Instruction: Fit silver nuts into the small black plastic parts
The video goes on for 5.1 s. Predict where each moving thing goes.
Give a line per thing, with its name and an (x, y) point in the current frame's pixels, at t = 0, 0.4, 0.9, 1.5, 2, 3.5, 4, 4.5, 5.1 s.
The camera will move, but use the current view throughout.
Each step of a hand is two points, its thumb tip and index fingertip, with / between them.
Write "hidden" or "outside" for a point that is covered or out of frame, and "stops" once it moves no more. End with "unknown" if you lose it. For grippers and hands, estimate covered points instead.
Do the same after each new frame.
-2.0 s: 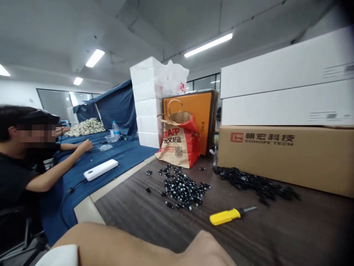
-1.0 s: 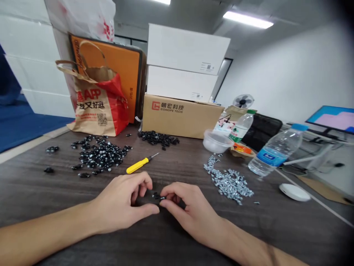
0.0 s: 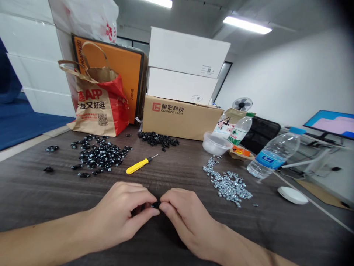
small black plastic part: (156, 205) (156, 201) (153, 211) (154, 212) (153, 214) (158, 218) (161, 214) hidden hidden
left hand: (155, 207)/(155, 209) (154, 206)/(154, 208) (157, 214)/(145, 218) (155, 217)/(144, 221) (156, 219)/(146, 226) (160, 230)/(146, 227) (162, 225)/(150, 220) (157, 213)/(163, 208) (155, 215)/(148, 214)
right hand: (162, 203)/(164, 214) (162, 205)/(160, 208) (160, 208)/(157, 214) (157, 214)/(156, 216) (158, 219)/(159, 218) unknown

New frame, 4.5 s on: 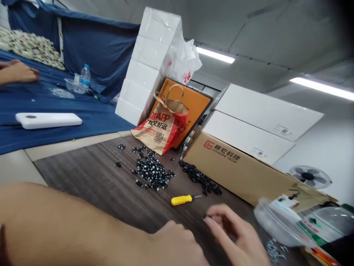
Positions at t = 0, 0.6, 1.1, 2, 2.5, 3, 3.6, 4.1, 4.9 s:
small black plastic part: hidden hidden hidden outside outside (200, 261) (199, 259) (202, 259) outside

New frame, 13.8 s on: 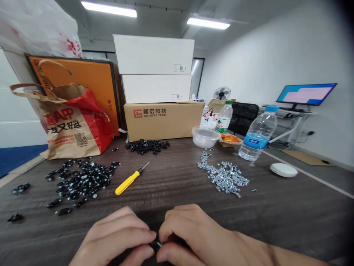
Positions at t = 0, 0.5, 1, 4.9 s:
small silver nut: (159, 245) (161, 238) (160, 240) (161, 244)
right hand: (158, 255)/(162, 250) (158, 249)/(159, 239) (156, 253)/(159, 245) (160, 259)/(160, 246)

